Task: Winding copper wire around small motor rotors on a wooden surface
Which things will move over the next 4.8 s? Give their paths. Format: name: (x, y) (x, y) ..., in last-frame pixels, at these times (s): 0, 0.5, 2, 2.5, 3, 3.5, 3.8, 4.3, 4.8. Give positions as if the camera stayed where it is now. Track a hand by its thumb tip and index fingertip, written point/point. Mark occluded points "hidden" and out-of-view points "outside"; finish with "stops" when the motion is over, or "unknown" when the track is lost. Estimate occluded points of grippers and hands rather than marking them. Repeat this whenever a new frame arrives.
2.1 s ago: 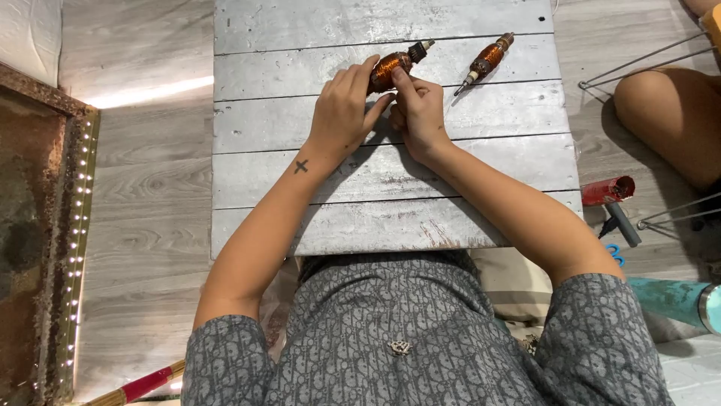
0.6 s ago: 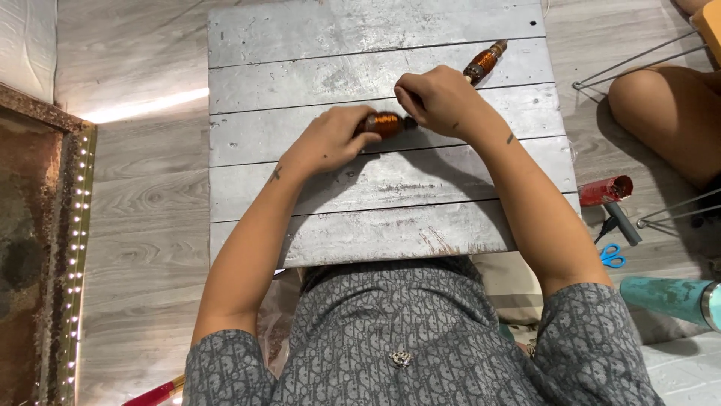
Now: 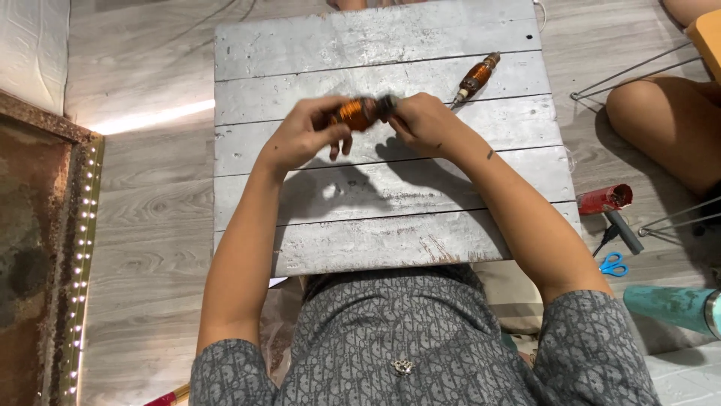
thick copper-wound motor rotor: (356, 113) (363, 117) (344, 136) (337, 90) (363, 148) (354, 161) (360, 125) (362, 167) (357, 169)
left hand: (354, 128)/(365, 109) (361, 135)/(357, 117) (335, 140)/(348, 138) (333, 108)/(339, 97) (358, 156)/(354, 156) (335, 162)/(348, 170) (350, 136)/(349, 138) (347, 171)/(348, 174) (347, 169)/(338, 175)
right hand: (390, 114)/(401, 122) (390, 117)/(397, 126) (388, 113)/(391, 116) (371, 129)/(368, 136) (382, 127)/(386, 130) (390, 117)/(386, 118) (369, 146)/(371, 148) (389, 119)/(396, 127) (392, 107)/(397, 117)

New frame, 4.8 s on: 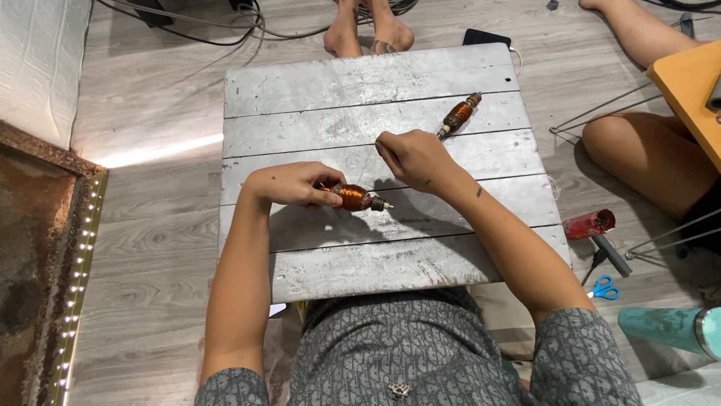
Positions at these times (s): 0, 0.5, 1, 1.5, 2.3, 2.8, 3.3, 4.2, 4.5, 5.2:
thick copper-wound motor rotor: (351, 198) (345, 171) (331, 145) (368, 197) (356, 164) (354, 134) (292, 90) (347, 129) (360, 199) (340, 175)
left hand: (342, 198)/(334, 204) (336, 174)/(334, 177) (326, 155)/(331, 149) (359, 203)/(361, 199) (347, 172)/(358, 167) (347, 144)/(344, 136) (291, 101)/(299, 109) (339, 141)/(345, 139) (350, 202)/(353, 202) (329, 177)/(349, 174)
right hand: (381, 143)/(386, 152) (356, 175)/(355, 182) (377, 152)/(376, 168) (385, 147)/(386, 159) (393, 151)/(373, 155) (372, 158)/(373, 170) (377, 145)/(379, 157) (375, 162)/(366, 165) (379, 156)/(380, 173) (376, 158)/(375, 173)

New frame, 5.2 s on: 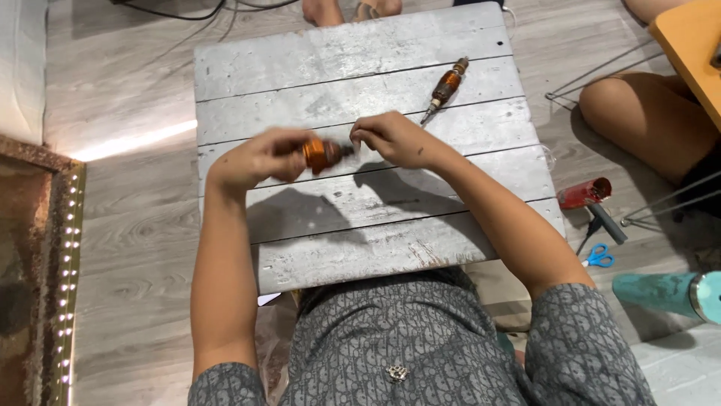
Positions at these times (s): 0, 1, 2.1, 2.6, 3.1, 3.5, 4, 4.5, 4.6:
thick copper-wound motor rotor: (320, 153) (339, 118) (338, 152) (309, 99) (333, 153) (337, 169) (332, 111) stops
slim copper-wound motor rotor: (446, 87) (446, 87) (459, 87) stops
left hand: (307, 157)/(330, 152) (335, 134)/(329, 123) (330, 159)/(339, 151) (306, 107)/(310, 104) (331, 160)/(334, 159) (323, 174)/(336, 170) (330, 124)/(331, 113) (321, 127)/(330, 122) (325, 125)/(333, 123)
right hand: (360, 132)/(360, 147) (347, 142)/(346, 149) (362, 129)/(357, 132) (345, 142)/(340, 147) (348, 150)/(347, 155) (366, 134)/(359, 138) (349, 151)/(349, 149) (368, 134)/(361, 136) (363, 141)/(358, 144)

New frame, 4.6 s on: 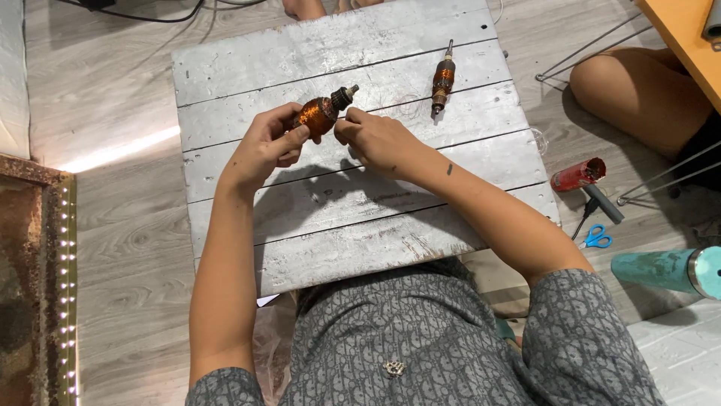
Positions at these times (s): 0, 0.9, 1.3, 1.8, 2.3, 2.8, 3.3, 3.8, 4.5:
thick copper-wound motor rotor: (318, 116) (299, 95) (349, 154) (337, 115) (323, 99) (370, 157) (338, 110) (330, 107) (357, 155)
left hand: (310, 125)/(318, 123) (315, 99)/(309, 96) (353, 175)/(352, 152) (352, 133)/(342, 119) (330, 105)/(330, 106) (370, 174)/(369, 162) (342, 118)/(339, 121) (335, 106)/(336, 119) (366, 167)/(354, 161)
right hand: (351, 140)/(347, 143) (340, 136)/(340, 139) (373, 112)/(368, 118) (358, 121)/(353, 128) (361, 121)/(355, 127) (387, 112)/(383, 116) (365, 124)/(361, 126) (357, 141)/(355, 142) (366, 131)/(373, 141)

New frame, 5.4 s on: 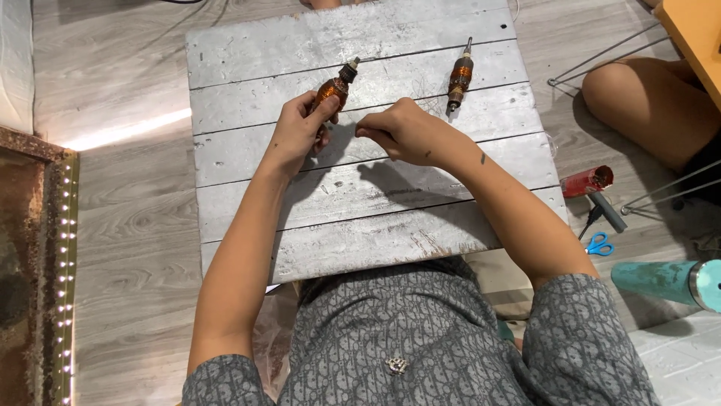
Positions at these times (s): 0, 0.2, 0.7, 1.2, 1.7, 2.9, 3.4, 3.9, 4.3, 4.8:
thick copper-wound motor rotor: (331, 96) (332, 94) (336, 118) (353, 125) (340, 102) (354, 106) (347, 111) (377, 82) (327, 89) (327, 91)
left hand: (334, 96)/(336, 108) (336, 97)/(336, 106) (340, 125)/(350, 114) (357, 135)/(354, 138) (336, 102)/(344, 112) (350, 109)/(364, 112) (362, 131)/(370, 113) (387, 100)/(385, 71) (337, 105)/(327, 64) (313, 93)/(315, 71)
right hand: (362, 127)/(365, 139) (361, 126)/(360, 135) (380, 112)/(367, 118) (373, 136)/(384, 141) (373, 127)/(366, 129) (386, 103)/(363, 103) (383, 98)/(374, 105) (380, 83)/(370, 85) (375, 102)/(367, 108) (349, 150)/(349, 146)

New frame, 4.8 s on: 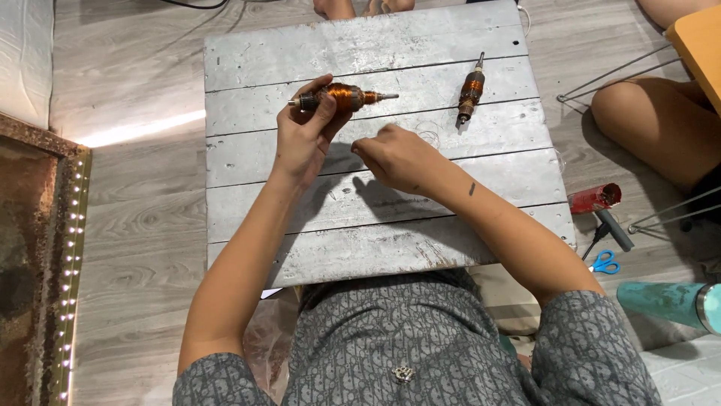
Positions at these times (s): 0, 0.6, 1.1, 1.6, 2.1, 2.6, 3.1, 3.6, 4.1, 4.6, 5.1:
thick copper-wound motor rotor: (342, 98) (369, 146) (344, 111) (364, 147) (347, 138) (242, 82) (77, 109) (23, 150) (207, 29) outside (357, 128)
left hand: (329, 99)/(332, 79) (370, 158)/(373, 126) (346, 120)/(332, 95) (364, 158)/(361, 123) (356, 155)/(358, 116) (231, 93)/(233, 61) (61, 118)/(62, 93) (6, 162)/(7, 133) (210, 51)/(194, 18) (313, 2)/outside (376, 155)/(373, 113)
right hand: (361, 157)/(360, 153) (405, 99)/(395, 108) (369, 149)/(370, 155) (387, 122)/(383, 129) (383, 142)/(386, 138) (381, 130)/(371, 101) (450, 55)/(440, 72) (498, 51)/(490, 54) (379, 52)/outside (339, 50)/(331, 50) (404, 82)/(391, 93)

